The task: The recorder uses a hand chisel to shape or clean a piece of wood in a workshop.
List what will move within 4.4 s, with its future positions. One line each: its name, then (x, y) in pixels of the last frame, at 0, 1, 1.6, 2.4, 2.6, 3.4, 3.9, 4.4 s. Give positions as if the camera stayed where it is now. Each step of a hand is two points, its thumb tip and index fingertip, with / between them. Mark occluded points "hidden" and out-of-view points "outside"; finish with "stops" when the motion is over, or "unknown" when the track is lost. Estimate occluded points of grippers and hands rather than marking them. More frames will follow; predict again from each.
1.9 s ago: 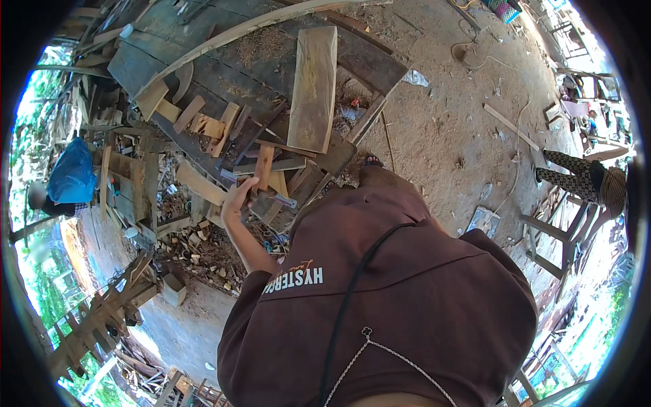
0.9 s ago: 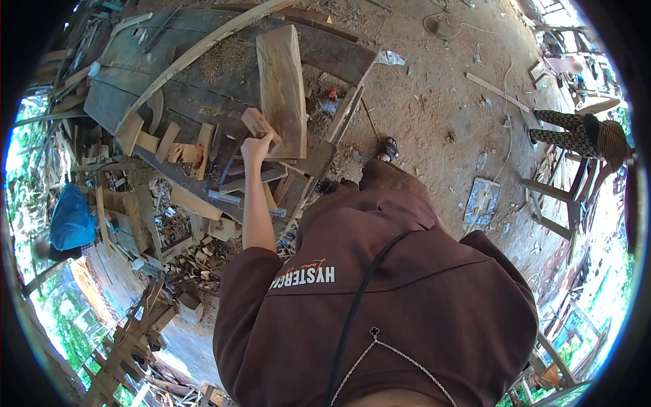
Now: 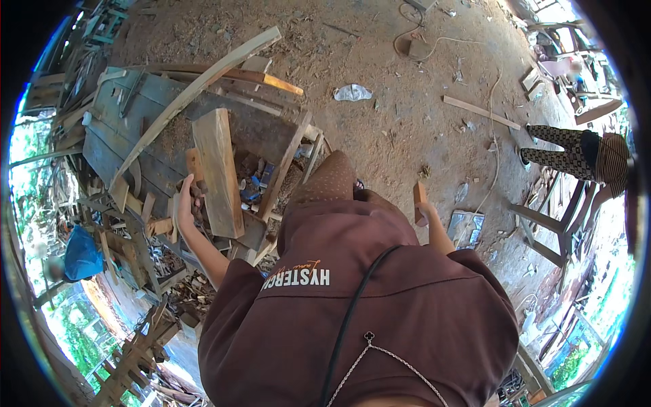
short notched wooden block: (194, 166) (262, 13) outside outside outside outside outside outside
long reddish wooden striking block: (420, 201) hidden (384, 2) hidden hidden outside outside outside
wooden-handled chisel: (176, 216) hidden hidden outside outside outside outside hidden
left hand: (190, 176)/(195, 186) (262, 15)/(255, 27) outside/(252, 6) outside outside outside outside outside

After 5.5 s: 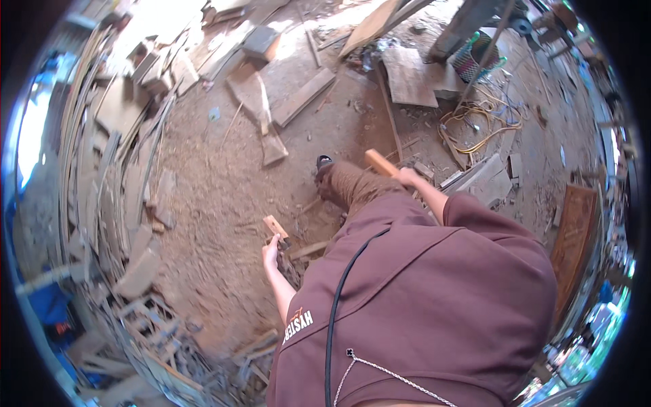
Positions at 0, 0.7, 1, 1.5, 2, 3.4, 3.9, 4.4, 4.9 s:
short notched wooden block: (276, 228) (285, 89) (331, 96) (335, 118) (336, 137) (359, 149) stops
long reddish wooden striking block: (384, 166) (378, 168) (353, 158) (306, 130) (277, 130) (276, 118) (279, 120) (278, 99) (281, 48)
wooden-handled chisel: (286, 258) (269, 68) (303, 75) (350, 89) (343, 117) (296, 39) (262, 39) (254, 36) hidden
left hand: (279, 234)/(281, 244) (285, 81)/(275, 78) (323, 77)/(324, 71) (336, 95)/(343, 91) (338, 120)/(345, 117) (290, 42)/(290, 42) (261, 44)/(260, 44) (251, 36)/(252, 38) (241, 19)/(244, 20)
right hand: (388, 179)/(402, 179) (373, 168)/(373, 180) (340, 153)/(340, 173) (291, 122)/(286, 137) (275, 125)/(266, 123) (258, 116)/(262, 126) (266, 122)/(271, 129) (263, 99)/(270, 111) (251, 47)/(258, 58)

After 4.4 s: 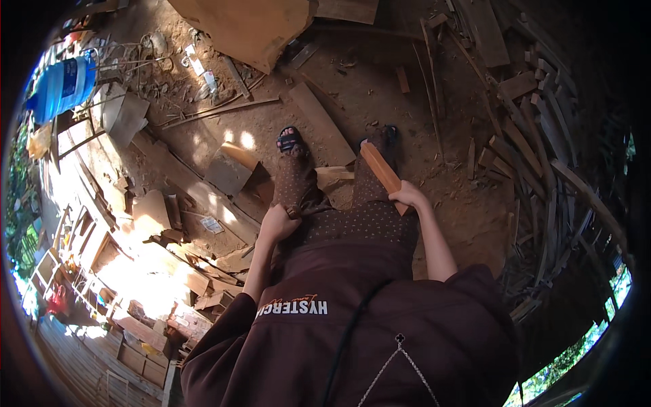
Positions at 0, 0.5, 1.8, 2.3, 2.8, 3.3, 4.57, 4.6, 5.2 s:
short notched wooden block: (403, 79) (403, 79) (403, 79) (403, 79) (403, 79) (403, 79) (337, 94) (335, 95) (327, 67)
long reddish wooden striking block: (384, 177) (319, 171) (394, 101) (405, 81) (383, 103) (375, 105) (332, 148) (332, 149) (328, 161)
wooden-handled chisel: (291, 212) hidden (272, 100) (263, 93) (277, 105) (258, 115) (330, 78) (328, 79) (265, 90)
left hand: (295, 219)/(291, 214) (243, 230)/(240, 223) (275, 112)/(275, 109) (267, 102)/(270, 99) (273, 115)/(278, 113) (261, 121)/(267, 119) (335, 94)/(335, 87) (331, 95)/(332, 88) (280, 86)/(291, 94)
right hand: (389, 199)/(396, 189) (319, 218)/(336, 207) (383, 116)/(393, 116) (410, 91)/(410, 92) (387, 117)/(393, 112) (380, 119)/(385, 115) (324, 171)/(330, 172) (326, 171)/(331, 171) (327, 178)/(329, 185)

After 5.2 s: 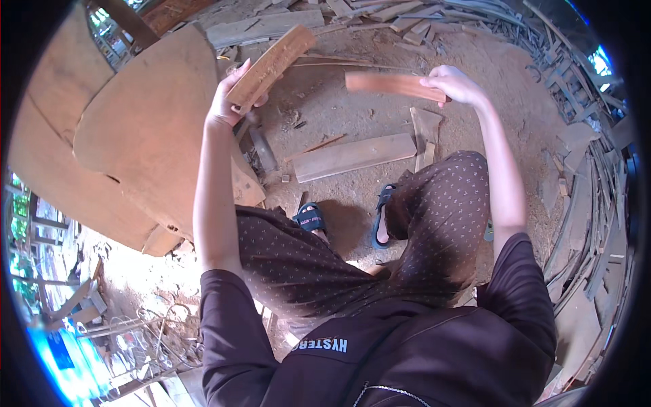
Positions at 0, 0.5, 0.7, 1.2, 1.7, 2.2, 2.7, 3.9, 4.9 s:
short notched wooden block: (270, 68) (288, 65) (292, 77) (325, 96) (326, 136) (337, 164) (348, 182) (353, 170) (350, 155)
long reddish wooden striking block: (395, 84) (361, 78) (341, 97) (372, 108) (379, 133) (378, 152) (371, 160) (371, 171) (376, 175)
wooden-handled chisel: (247, 110) (287, 117) (290, 121) (311, 132) (314, 128) (312, 175) (322, 184) (316, 178) (328, 157)
left hand: (247, 60)/(271, 69) (275, 61)/(287, 67) (285, 66)/(293, 75) (318, 84)/(326, 92) (330, 129)/(321, 136) (330, 175)/(327, 163) (334, 187)/(331, 174) (339, 176)/(337, 176) (338, 159)/(330, 157)
right hand: (421, 88)/(432, 98) (375, 126)/(390, 117) (369, 135)/(382, 126) (381, 145)/(389, 141) (390, 155)/(393, 156) (386, 169)/(392, 175) (380, 174)/(386, 180) (376, 199)/(382, 203) (373, 203)/(382, 206)

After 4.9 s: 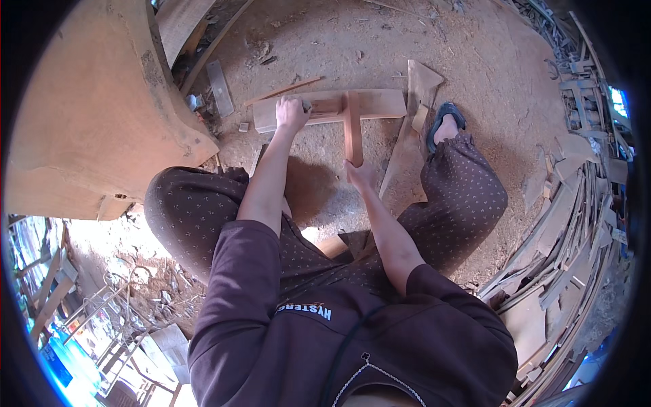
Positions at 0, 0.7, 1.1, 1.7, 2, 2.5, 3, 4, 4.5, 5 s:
short notched wooden block: (324, 106) (345, 108) (345, 108) (345, 108) (345, 108) (345, 108) (345, 108) (345, 108) (307, 92) (392, 87)
wooden-handled chisel: (298, 106) (312, 90) (386, 120) (363, 104) (331, 107) (279, 95) (297, 86) (152, 58) (173, 56) (215, 34)
left hand: (309, 109)/(301, 106) (312, 20)/(334, 10) (415, 90)/(431, 62) (351, 69)/(415, 95) (335, 76)/(329, 106) (305, 90)/(305, 111) (344, 78)/(346, 110) (169, 20)/(164, 34) (172, 11)/(178, 21) outside/(220, 12)
right hand: (344, 164)/(354, 167) (399, 88)/(391, 76) (421, 146)/(442, 119) (366, 163)/(393, 137) (346, 167)/(361, 144) (309, 168)/(328, 141) (316, 160)/(348, 139) (306, 105)/(315, 97) (309, 113)/(314, 102) (389, 99)/(401, 99)

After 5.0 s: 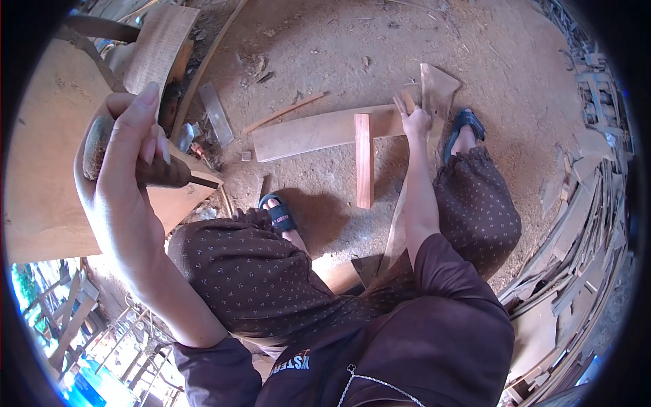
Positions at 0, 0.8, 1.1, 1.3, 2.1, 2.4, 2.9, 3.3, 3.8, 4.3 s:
wooden-handled chisel: (153, 165) (128, 153) (138, 130) (149, 141) (232, 152) (276, 122) (290, 131) (276, 128) (269, 137) (289, 124)
thin wooden strip: (285, 112) (282, 112) (268, 106) (264, 108) (299, 145) (300, 143) (325, 150) stops
left hand: (146, 96)/(150, 120) (137, 107)/(141, 134) (173, 90)/(172, 112) (148, 78)/(156, 99) (254, 56)/(245, 90) (303, 90)/(289, 102) (279, 107)/(278, 109) (264, 107)/(261, 110) (248, 119)/(249, 121) (294, 118)/(286, 108)
right hand: (402, 112)/(415, 111) (305, 100)/(305, 102) (301, 95)/(303, 96) (308, 108)/(309, 106) (337, 138)/(336, 133) (335, 130)/(334, 126) (377, 150)/(380, 146) (361, 165)/(372, 164) (356, 169)/(365, 172) (354, 169)/(363, 174)

